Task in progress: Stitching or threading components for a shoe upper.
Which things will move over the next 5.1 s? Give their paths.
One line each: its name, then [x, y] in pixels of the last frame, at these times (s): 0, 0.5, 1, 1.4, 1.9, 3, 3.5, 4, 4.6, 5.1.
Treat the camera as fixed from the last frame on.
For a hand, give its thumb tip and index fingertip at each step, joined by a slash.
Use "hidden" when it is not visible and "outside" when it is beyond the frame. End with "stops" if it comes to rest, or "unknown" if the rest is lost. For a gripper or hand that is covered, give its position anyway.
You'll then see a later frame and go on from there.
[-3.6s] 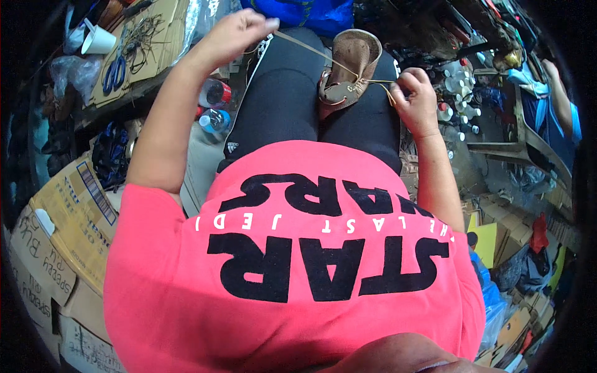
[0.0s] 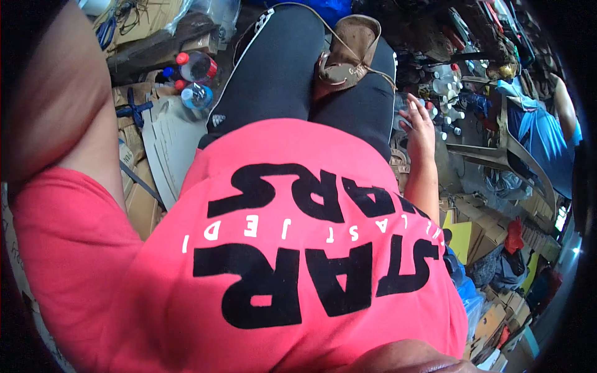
brown leather shoe upper: [347, 54] [347, 54] [354, 39] [351, 46] [346, 52] [344, 38] [344, 38] [342, 64] [354, 43] [343, 54]
long tan stitching cord: hidden [343, 44] [305, 9] [316, 28] [337, 45] [218, 77] [278, 29] [290, 22] [263, 40] [340, 58]
right hand: [411, 99]/[407, 92] [411, 90]/[409, 81] [363, 55]/[373, 31] [362, 56]/[372, 56] [357, 55]/[372, 37] [405, 88]/[404, 99] [389, 58]/[387, 56] [371, 81]/[380, 83] [364, 50]/[375, 45] [382, 69]/[378, 58]

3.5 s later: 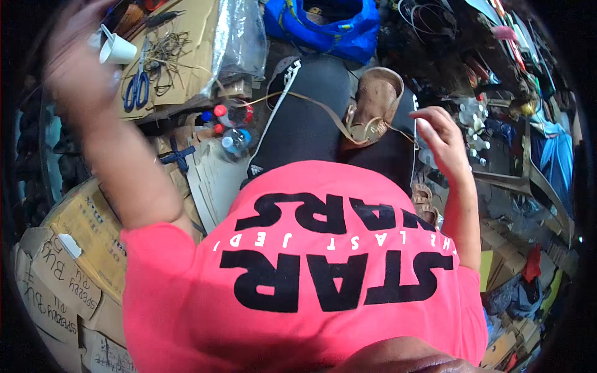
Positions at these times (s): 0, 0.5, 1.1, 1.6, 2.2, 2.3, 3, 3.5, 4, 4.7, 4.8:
brown leather shoe upper: [373, 106] [372, 126] [383, 107] [373, 123] [372, 123] [372, 124] [373, 121] [374, 113] stops
long tan stitching cord: [312, 102] [323, 80] [299, 99] [371, 115] [353, 110] [353, 110] [357, 110] [361, 111] [367, 114] [377, 115] [377, 115]
left hand: outside [396, 108]/[399, 88] [367, 153]/[361, 138] [380, 108]/[387, 85] [385, 108]/[390, 96] [388, 111]/[392, 104] [382, 118]/[397, 114] [346, 92]/[369, 84] [337, 110]/[345, 109] [361, 109]/[371, 110] [362, 110]/[371, 110]
right hand: [415, 124]/[414, 120] [399, 144]/[407, 145] [393, 110]/[403, 102] [409, 130]/[405, 118] [404, 134]/[400, 124] [401, 133]/[399, 125] [404, 130]/[396, 121] [399, 133]/[395, 124] [404, 140]/[393, 125] [412, 132]/[393, 120] [411, 132]/[393, 120]

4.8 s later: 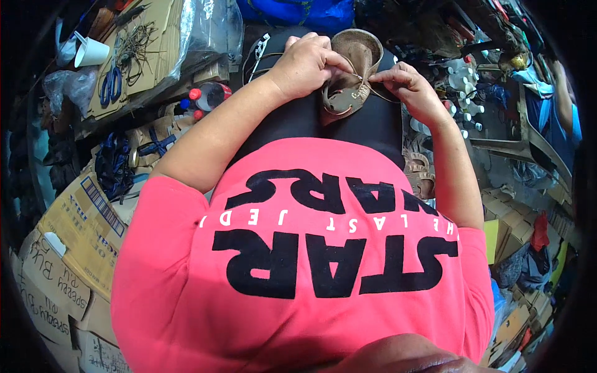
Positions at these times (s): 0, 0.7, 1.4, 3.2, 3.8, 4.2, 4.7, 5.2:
long tan stitching cord: [356, 76] [361, 76] [371, 84] [300, 54] [315, 72] stops
left hand: [337, 71]/[347, 70] [347, 77]/[348, 70] [343, 71]/[344, 68] [97, 75]/[94, 66] [240, 54]/[240, 45] [84, 36]/[95, 21] [107, 5]/outside outside
right hand: [396, 91]/[373, 78] [375, 88]/[371, 76] [390, 97]/[394, 95] [493, 163]/[499, 151] [401, 102]/[405, 98] [396, 103]/[400, 97] stops

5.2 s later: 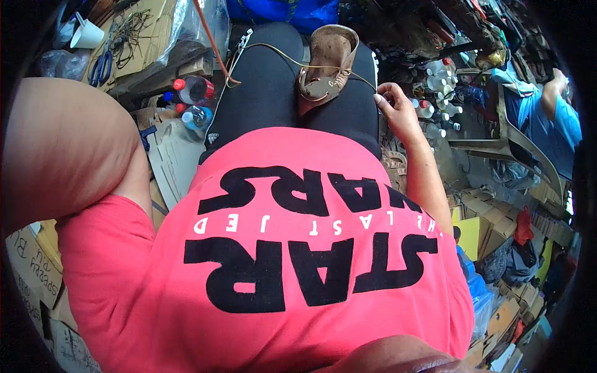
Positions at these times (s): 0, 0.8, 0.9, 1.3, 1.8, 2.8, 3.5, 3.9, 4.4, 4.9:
long tan stitching cord: [293, 61] [293, 61] [292, 60] [291, 59] [302, 128] [296, 127] [300, 67] [312, 47] [300, 52] [281, 60]
right hand: [375, 97]/[378, 92] [375, 98]/[378, 93] [375, 99]/[378, 93] [376, 97]/[377, 90] [368, 75]/[364, 64] [356, 80]/[349, 79] [355, 72]/[351, 73] [404, 79]/[398, 84] [421, 79]/[413, 95] [366, 67]/[367, 39]

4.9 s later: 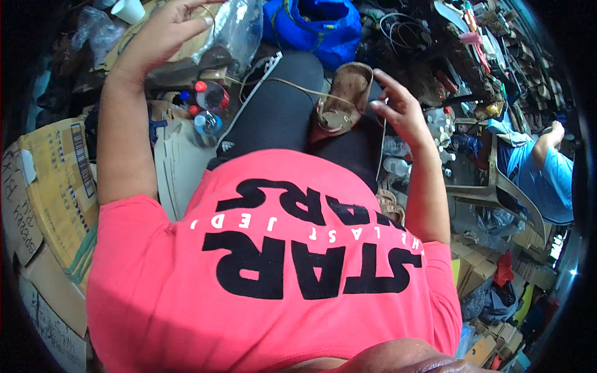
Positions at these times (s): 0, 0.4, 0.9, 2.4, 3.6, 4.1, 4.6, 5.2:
long tan stitching cord: [298, 88] [228, 86] [271, 154] [288, 138] [292, 134] [293, 125] [335, 75] [330, 72]
right hand: [372, 105]/[377, 79] [371, 96]/[381, 99] [365, 99]/[373, 103] [369, 125]/[365, 117] [364, 117]/[364, 110] [364, 123]/[360, 112] [363, 79]/[354, 75] [365, 74]/[359, 71]

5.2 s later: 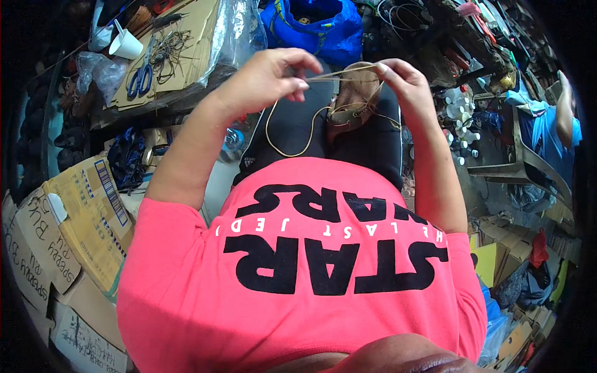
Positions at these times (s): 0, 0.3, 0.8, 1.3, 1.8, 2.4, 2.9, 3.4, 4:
long tan stitching cord: [340, 72] [312, 126] [351, 99] [339, 106] [342, 104] [336, 103] [348, 95] [363, 102] [366, 104]
left hand: [301, 81]/[317, 63] [230, 20]/[235, 12] [340, 100]/[345, 96] [328, 90]/[328, 88] [320, 116]/[318, 120] [307, 89]/[307, 96] [325, 95]/[325, 90] [347, 92]/[356, 92] [353, 98]/[363, 100]
right hand: [374, 69]/[369, 66] [378, 100]/[378, 91] [385, 119]/[377, 106] [386, 120]/[376, 108] [385, 120]/[376, 106] [386, 122]/[376, 106] [385, 121]/[374, 107] [389, 111]/[376, 102] [384, 113]/[373, 103]

